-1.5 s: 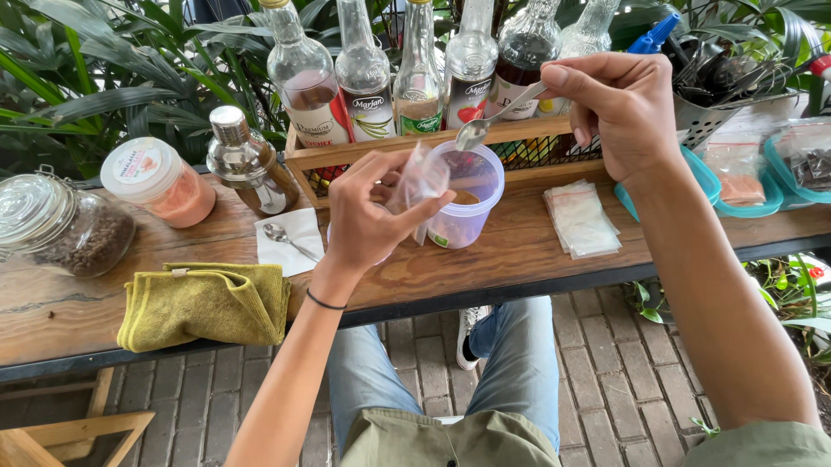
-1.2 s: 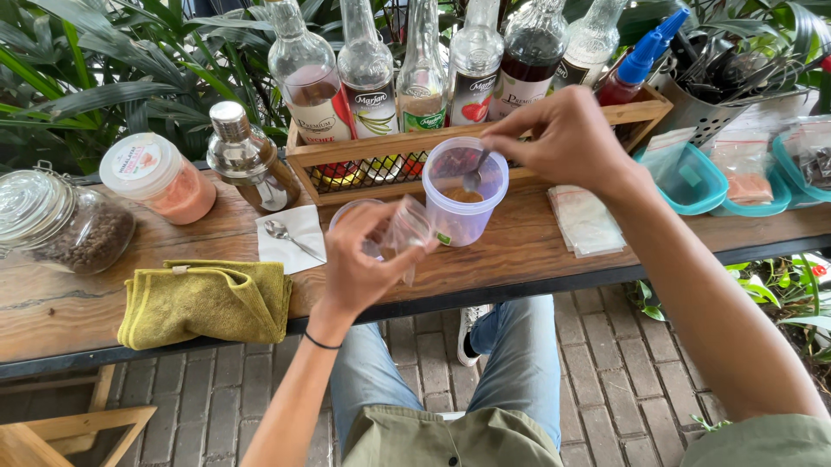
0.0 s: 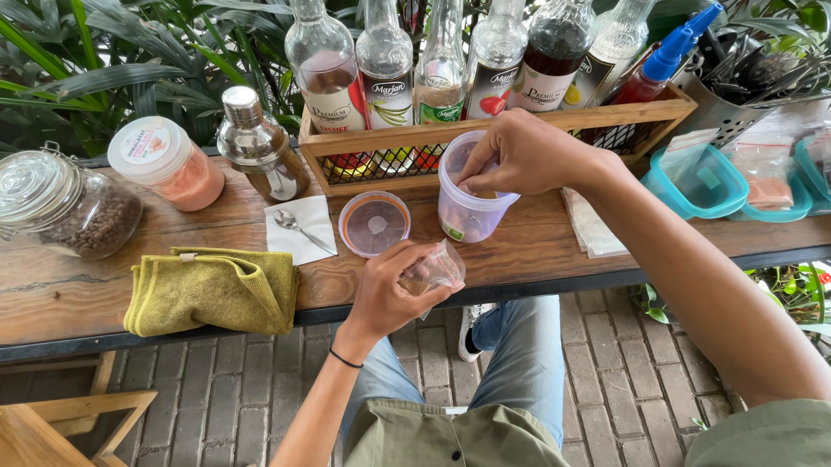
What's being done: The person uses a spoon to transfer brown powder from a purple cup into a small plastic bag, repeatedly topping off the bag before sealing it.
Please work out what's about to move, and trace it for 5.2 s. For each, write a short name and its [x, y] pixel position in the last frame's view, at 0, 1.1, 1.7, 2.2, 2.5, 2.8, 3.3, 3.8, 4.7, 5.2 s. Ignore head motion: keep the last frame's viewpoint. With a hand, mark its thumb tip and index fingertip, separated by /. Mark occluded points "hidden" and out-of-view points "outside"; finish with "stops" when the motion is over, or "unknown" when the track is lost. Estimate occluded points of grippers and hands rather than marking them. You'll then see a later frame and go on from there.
metal teaspoon: hidden [520, 113] [520, 130] [503, 154] [501, 176] [515, 150] [501, 207] [410, 236] [382, 233] [382, 233]
small clear zip bag: [434, 270] [437, 191] [474, 171] [477, 168] [471, 168] [465, 174] [388, 284] [378, 349] [428, 331] [463, 287]
left hand: [448, 286]/[438, 250] [465, 205]/[432, 165] [495, 190]/[472, 150] [495, 185]/[473, 147] [498, 188]/[475, 146] [492, 194]/[462, 150] [414, 286]/[381, 256] [390, 358]/[388, 330] [417, 312]/[463, 306] [469, 322]/[484, 307]
right hand: [469, 184]/[455, 183] [549, 70]/[553, 82] [547, 90]/[552, 101] [522, 144]/[524, 130] [522, 183]/[527, 172] [562, 141]/[571, 126] [552, 204]/[553, 195] [432, 241]/[439, 232] [441, 305]/[437, 300] [480, 258]/[481, 254]

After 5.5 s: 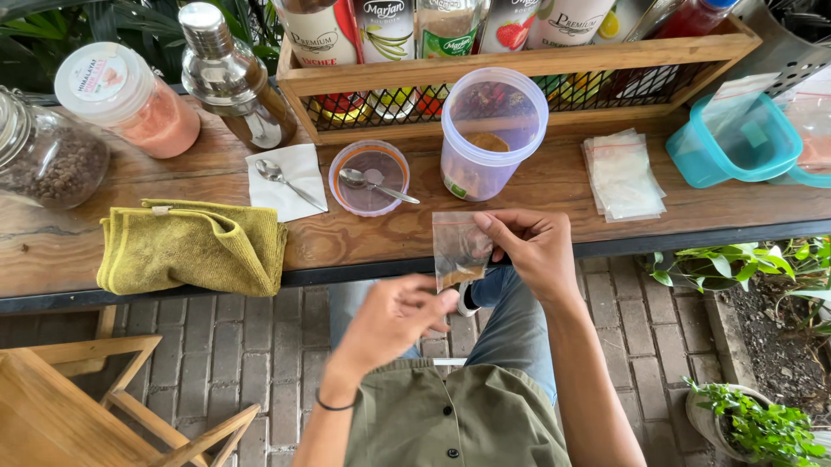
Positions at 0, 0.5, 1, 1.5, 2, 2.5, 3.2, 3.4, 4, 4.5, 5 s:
small clear zip bag: [461, 249] [453, 251] [454, 245] [445, 247] [448, 249] [451, 249] [444, 250] stops
left hand: [455, 301]/[451, 292] [432, 232]/[431, 225] [432, 239]/[433, 232] stops
right hand: [479, 217]/[480, 211] [467, 224]/[469, 220] [454, 240]/[459, 204] [434, 239]/[430, 233] [440, 238]/[436, 237] [438, 237]/[434, 232] [447, 244]/[445, 240] [447, 245]/[446, 245] [439, 246]/[436, 239] [456, 240]/[454, 239] [452, 237]/[452, 236]

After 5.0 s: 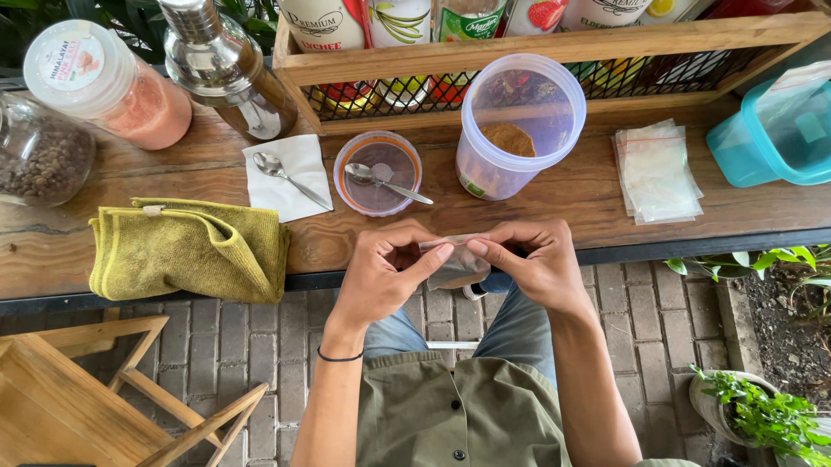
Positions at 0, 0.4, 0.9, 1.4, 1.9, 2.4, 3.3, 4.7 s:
small clear zip bag: [456, 262] [462, 256] [515, 277] [654, 275] outside [827, 110] [801, 115] [792, 106]
left hand: [449, 250]/[450, 246] [443, 248]/[439, 247] [495, 278]/[493, 274] [616, 308]/[623, 249] [517, 269]/[520, 242] [514, 266]/[517, 244] stops
right hand: [469, 246]/[469, 244] [476, 230]/[469, 230] [500, 288]/[491, 248] [623, 276]/[617, 272] outside [826, 116]/[823, 108] [787, 125]/[788, 115] [663, 214]/[656, 188]

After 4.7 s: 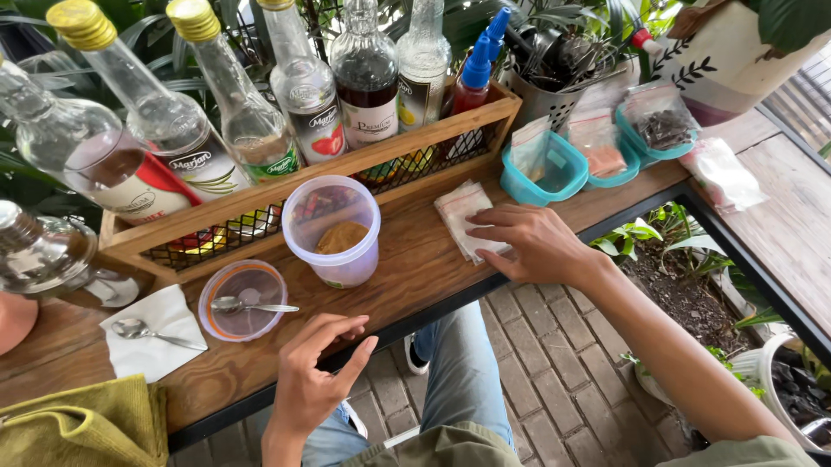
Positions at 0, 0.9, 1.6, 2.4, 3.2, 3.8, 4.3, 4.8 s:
small clear zip bag: [470, 218] [470, 218] [468, 224] [477, 225] [427, 338] [311, 365] [322, 360] [320, 363]
left hand: [372, 340]/[368, 324] [488, 285]/[479, 252] [486, 280]/[481, 241] [487, 281]/[485, 251] [394, 350]/[401, 323] [319, 380]/[306, 371] [326, 384]/[316, 371] [335, 397]/[322, 369]
right hand: [479, 253]/[467, 235] [491, 220]/[479, 221] [489, 218]/[485, 215] [497, 213]/[493, 211] [450, 301]/[436, 301] [314, 407]/[315, 392] [334, 382]/[323, 382] [347, 372]/[341, 371]

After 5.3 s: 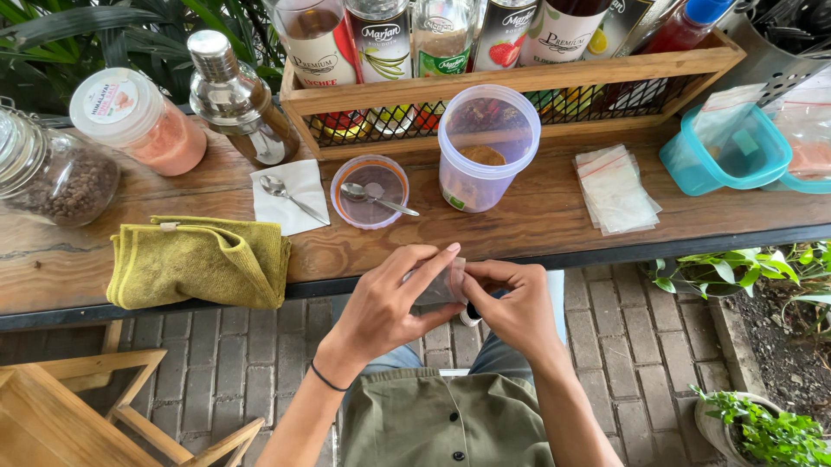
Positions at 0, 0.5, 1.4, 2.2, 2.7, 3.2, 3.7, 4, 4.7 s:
metal teaspoon: [378, 200] [378, 200] [404, 208] [512, 121] [487, 138] [482, 141] [476, 144] [473, 146] [515, 100]
small clear zip bag: [445, 283] [392, 268] [365, 257] [377, 267] [432, 263] [431, 260] [431, 260] [430, 259] [410, 208]
left hand: [463, 296]/[459, 247] [419, 281]/[408, 231] [382, 274]/[382, 223] [395, 289]/[388, 231] [456, 286]/[443, 227] [455, 282]/[441, 225] [454, 282]/[440, 223] [454, 280]/[440, 224] [448, 223]/[423, 163]
right hand: [459, 273]/[452, 266] [443, 246]/[435, 231] [419, 210]/[420, 203] [539, 104]/[544, 101] [489, 127]/[490, 119] [468, 134]/[453, 135] [472, 143]/[458, 148] [466, 129]/[476, 134] [533, 57]/[539, 69]

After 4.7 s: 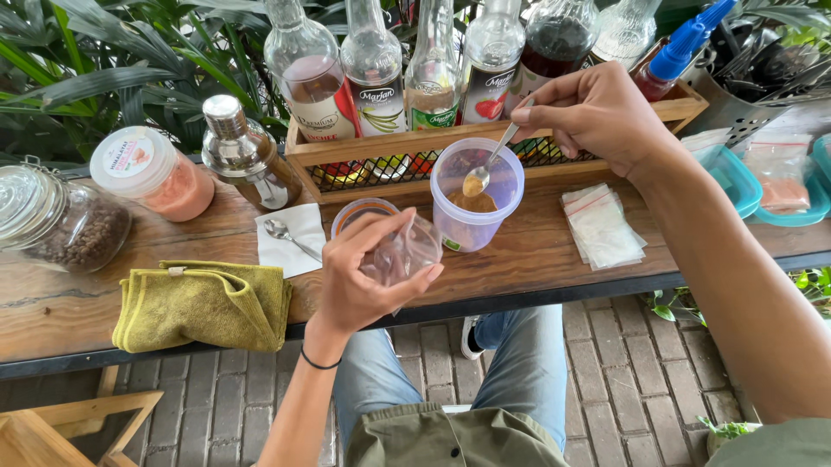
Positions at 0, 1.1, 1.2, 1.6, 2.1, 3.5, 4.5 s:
metal teaspoon: [497, 152] [508, 145] [506, 145] [498, 161] [514, 141] [472, 182] [470, 197]
small clear zip bag: [403, 254] [479, 178] [479, 177] [478, 178] [472, 176] [436, 291] [433, 287]
left hand: [439, 268]/[413, 213] [512, 197]/[488, 129] [506, 195]/[492, 129] [504, 195]/[491, 133] [502, 200]/[495, 126] [466, 317]/[450, 266] [460, 310]/[445, 259]
right hand: [510, 117]/[516, 126] [521, 122]/[523, 131] [520, 130]/[524, 122] [518, 150]/[520, 138] [539, 135]/[543, 120] [479, 167]/[470, 162] [480, 182]/[463, 183]

